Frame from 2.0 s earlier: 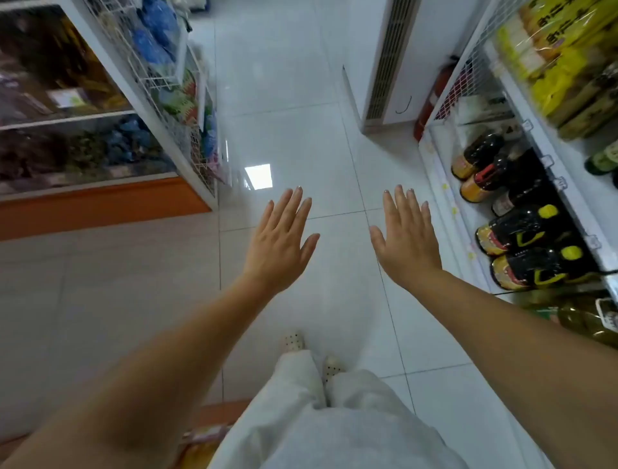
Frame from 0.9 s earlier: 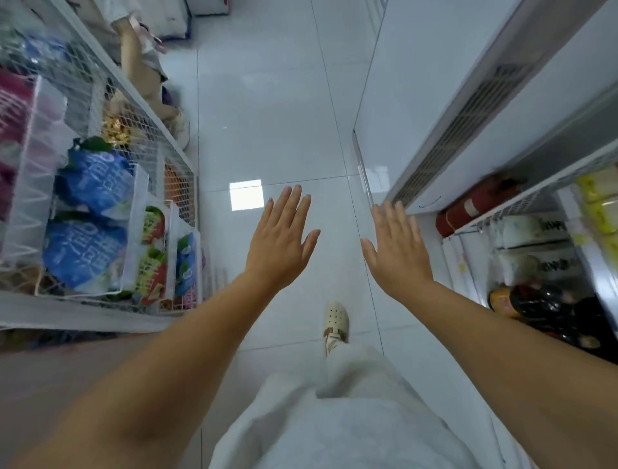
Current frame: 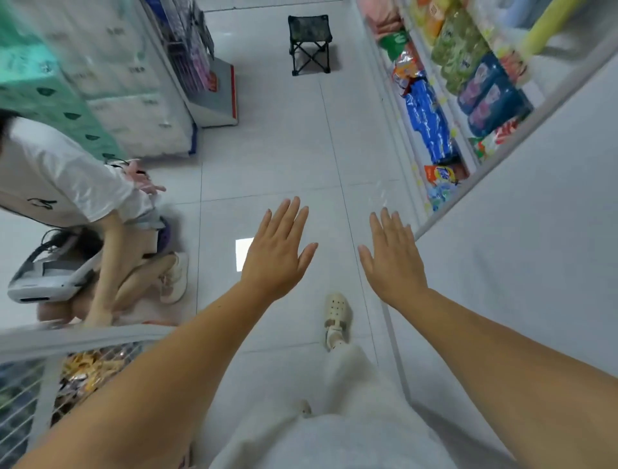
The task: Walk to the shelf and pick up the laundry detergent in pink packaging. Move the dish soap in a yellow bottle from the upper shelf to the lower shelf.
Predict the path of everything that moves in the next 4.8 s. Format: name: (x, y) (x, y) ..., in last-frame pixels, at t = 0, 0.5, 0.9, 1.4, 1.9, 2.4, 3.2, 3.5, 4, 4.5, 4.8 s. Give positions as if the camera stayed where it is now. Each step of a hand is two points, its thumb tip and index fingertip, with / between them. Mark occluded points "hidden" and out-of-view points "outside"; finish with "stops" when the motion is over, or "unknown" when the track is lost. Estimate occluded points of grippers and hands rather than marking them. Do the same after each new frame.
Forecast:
left hand: (313, 240)/(301, 204) (310, 67)/(301, 46) outside outside outside outside outside outside outside outside outside
right hand: (363, 243)/(377, 212) (348, 78)/(358, 58) outside outside outside outside outside outside outside outside outside

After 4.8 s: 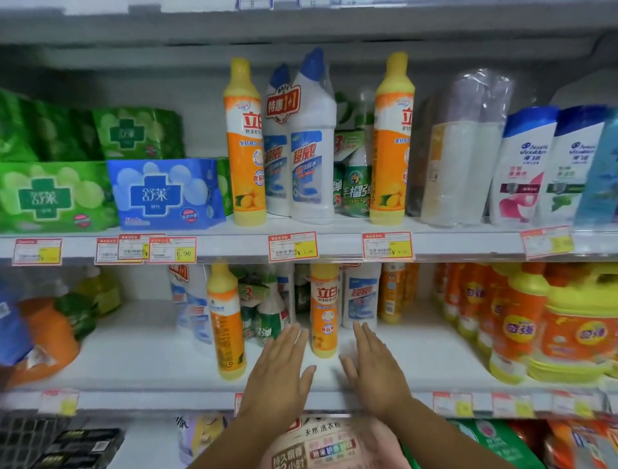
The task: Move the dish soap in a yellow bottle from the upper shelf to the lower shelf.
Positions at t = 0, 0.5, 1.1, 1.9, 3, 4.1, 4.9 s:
yellow dish soap bottle with orange label: (324, 308) (324, 302) (413, 299) (415, 292) stops
yellow dish soap bottle with orange label: (392, 142) (392, 142) (392, 142) (392, 142) (390, 136) (426, 325) (426, 299)
left hand: (314, 364)/(304, 322) (306, 366)/(298, 333) (359, 368)/(352, 333) (359, 350)/(349, 308) (374, 192)/(344, 146) (361, 374)/(347, 332) (342, 380)/(335, 353)
right hand: (340, 349)/(355, 317) (308, 335)/(331, 305) (401, 329)/(417, 315) (392, 311)/(406, 285) (365, 171)/(400, 134) (418, 361)/(431, 318) (407, 326)/(430, 302)

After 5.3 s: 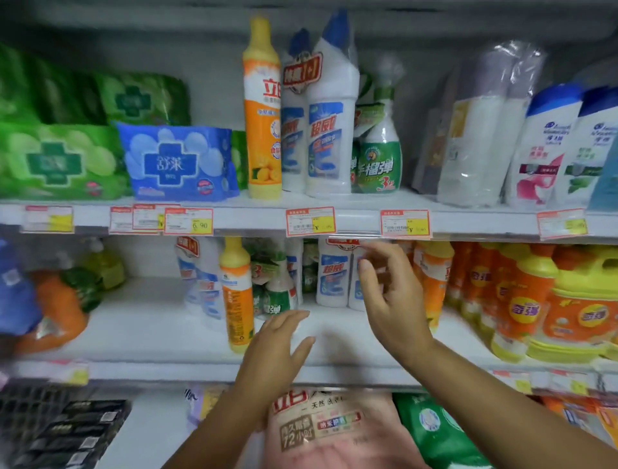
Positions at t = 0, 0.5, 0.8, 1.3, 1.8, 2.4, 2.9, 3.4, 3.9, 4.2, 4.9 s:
yellow dish soap bottle with orange label: (263, 111) (264, 117) (263, 108) (397, 140) (406, 291) (402, 284) (401, 290) stops
yellow dish soap bottle with orange label: (237, 294) (237, 294) (237, 294) (237, 294) (237, 294) (237, 294) (238, 291) (343, 295) (433, 298) (435, 296) (427, 314)
left hand: (313, 335)/(309, 308) (234, 304)/(230, 273) (233, 313)/(226, 280) (289, 333)/(281, 300) (323, 349)/(318, 320) (306, 353)/(301, 328) (213, 376)/(206, 351) (291, 359)/(280, 329) (338, 359)/(327, 329) (342, 356)/(330, 325) (297, 227)/(292, 204)
right hand: (363, 261)/(358, 243) (238, 136)/(284, 118) (242, 144)/(271, 123) (343, 220)/(375, 170) (387, 309)/(406, 291) (381, 314)/(403, 305) (217, 305)/(244, 273) (326, 307)/(346, 281) (414, 309)/(436, 289) (414, 308)/(437, 286) (337, 153)/(363, 123)

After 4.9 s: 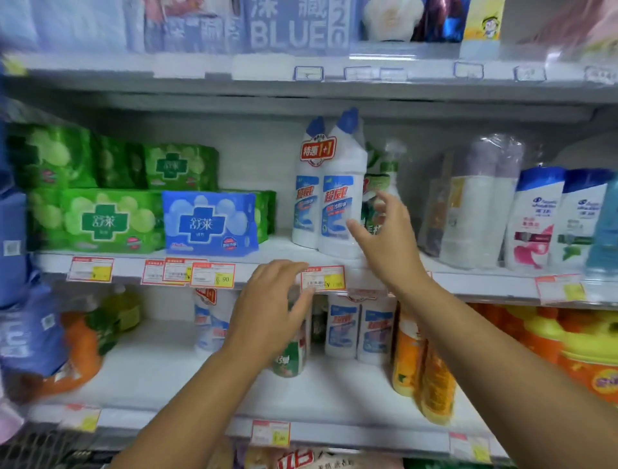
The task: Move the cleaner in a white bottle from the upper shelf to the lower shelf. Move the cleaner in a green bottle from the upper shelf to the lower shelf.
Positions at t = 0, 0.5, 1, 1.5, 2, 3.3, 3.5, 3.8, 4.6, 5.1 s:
twin pack of white cleaner bottles: (329, 186) (335, 190) (360, 180) (347, 218) (287, 367) (190, 332) (185, 329) stops
twin pack of green spray cleaner bottles: (382, 184) (382, 184) (382, 184) (382, 184) (382, 184) (382, 184) (382, 184) (382, 184) (356, 185) (312, 307)
left hand: (310, 286)/(306, 263) (299, 239)/(288, 210) (293, 230)/(274, 191) (298, 236)/(266, 210) (262, 418)/(253, 375) (185, 365)/(174, 348) (217, 346)/(215, 327) (263, 296)/(261, 280) (274, 303)/(264, 272) (243, 376)/(241, 330)
right hand: (347, 220)/(369, 194) (328, 205)/(339, 199) (346, 199)/(359, 191) (355, 240)/(351, 227) (305, 423)/(307, 390) (212, 368)/(226, 346) (265, 332)/(263, 323) (385, 211)/(399, 192) (352, 195)/(364, 209) (321, 383)/(339, 328)

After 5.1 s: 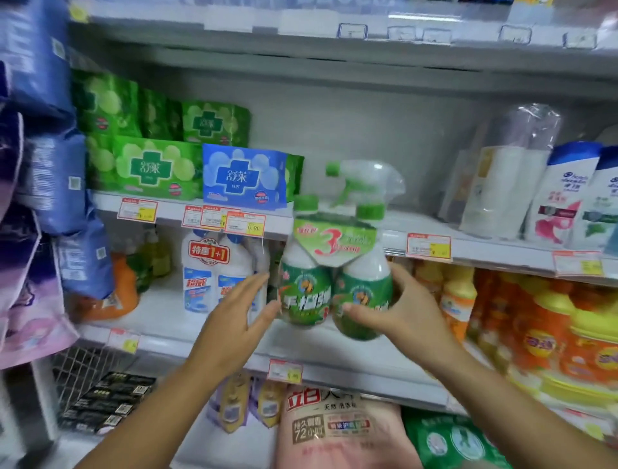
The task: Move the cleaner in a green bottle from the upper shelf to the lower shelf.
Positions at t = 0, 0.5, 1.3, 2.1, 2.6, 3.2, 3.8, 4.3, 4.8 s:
twin pack of green spray cleaner bottles: (336, 256) (315, 300) (292, 297) (291, 297) (290, 296) (291, 295) (303, 283) stops
twin pack of white cleaner bottles: (322, 271) (322, 271) (322, 271) (318, 270) (324, 276) (352, 291) (372, 300) (372, 301) (310, 293)
left hand: (274, 303)/(270, 271) (292, 325)/(284, 304) (277, 322)/(266, 296) (275, 325)/(261, 295) (278, 324)/(264, 294) (304, 334)/(265, 288) (318, 315)/(283, 280) (307, 306)/(285, 280) (237, 319)/(220, 292)
right hand: (342, 313)/(361, 271) (318, 338)/(332, 304) (303, 335)/(310, 301) (320, 275)/(325, 267) (330, 278)/(335, 280) (356, 306)/(367, 295) (382, 320)/(387, 306) (384, 324)/(387, 310) (327, 318)/(329, 303)

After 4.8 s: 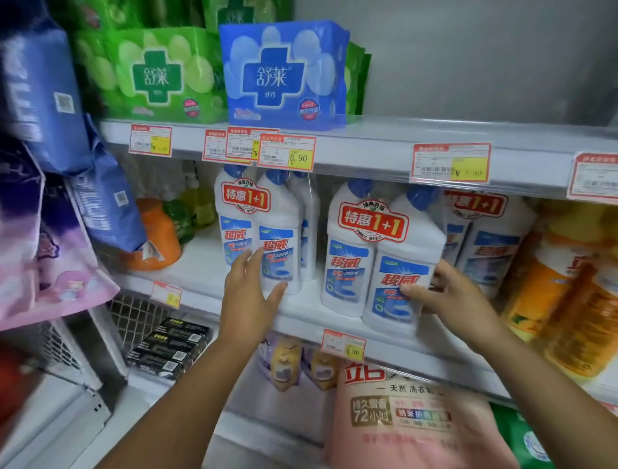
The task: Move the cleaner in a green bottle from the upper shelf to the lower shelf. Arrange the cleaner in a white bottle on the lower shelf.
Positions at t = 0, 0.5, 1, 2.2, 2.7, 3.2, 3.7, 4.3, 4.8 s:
twin pack of white cleaner bottles: (257, 230) (260, 228) (260, 230) (246, 222) (246, 222) (246, 222) (246, 222) (246, 222) hidden
twin pack of white cleaner bottles: (380, 253) (341, 240) (315, 231) stops
twin pack of white cleaner bottles: (486, 244) (486, 244) (486, 244) (467, 245) (465, 250) (396, 259) (320, 248) (282, 241) (291, 246)
left hand: (283, 281)/(261, 247) (293, 270)/(260, 231) (292, 278)/(262, 237) (450, 252)/(437, 229) (461, 270)/(437, 245) (373, 287)/(360, 260) (256, 273)/(252, 262) (265, 277)/(249, 252) (509, 314)/(493, 271)
right hand: (402, 288)/(405, 267) (352, 262)/(360, 247) (319, 250)/(329, 233) (479, 296)/(488, 277) (489, 302)/(492, 289) (417, 304)/(422, 276) (338, 286)/(346, 262) (321, 280)/(339, 255) (599, 328)/outside

